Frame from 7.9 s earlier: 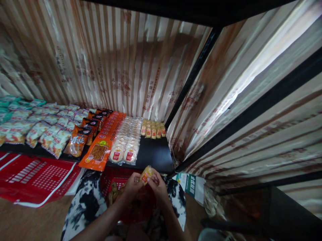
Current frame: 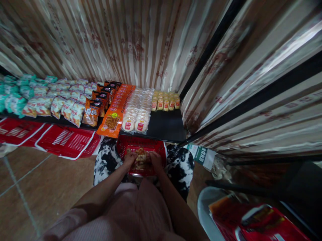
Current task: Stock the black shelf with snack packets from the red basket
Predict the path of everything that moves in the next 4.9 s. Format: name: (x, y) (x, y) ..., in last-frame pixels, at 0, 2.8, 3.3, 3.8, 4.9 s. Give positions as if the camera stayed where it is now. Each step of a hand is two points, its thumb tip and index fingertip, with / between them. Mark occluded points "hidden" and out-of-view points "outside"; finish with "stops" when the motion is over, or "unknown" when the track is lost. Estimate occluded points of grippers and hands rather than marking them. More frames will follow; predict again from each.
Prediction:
small yellow snack packet with red label: hidden (147, 153) (148, 153) (151, 152) (153, 149)
right hand: (150, 152)/(147, 155) (150, 156)/(149, 153) (150, 157)/(150, 153) (152, 156)/(152, 153) (154, 153)/(154, 149)

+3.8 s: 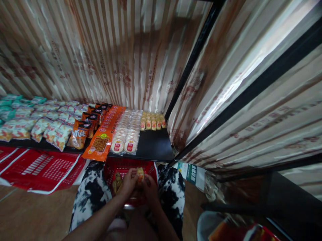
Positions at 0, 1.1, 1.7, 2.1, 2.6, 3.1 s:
small yellow snack packet with red label: (140, 175) (142, 171) (146, 165) (148, 160) (151, 150) (150, 142)
left hand: (140, 173)/(137, 172) (139, 171)/(139, 171) (143, 170)/(142, 168) (145, 166)/(146, 164) (147, 161)/(149, 156) (150, 153)/(152, 149)
right hand: (142, 178)/(141, 175) (144, 175)/(143, 171) (148, 169)/(149, 163) (150, 165)/(149, 160) (154, 154)/(153, 151) (152, 146)/(151, 143)

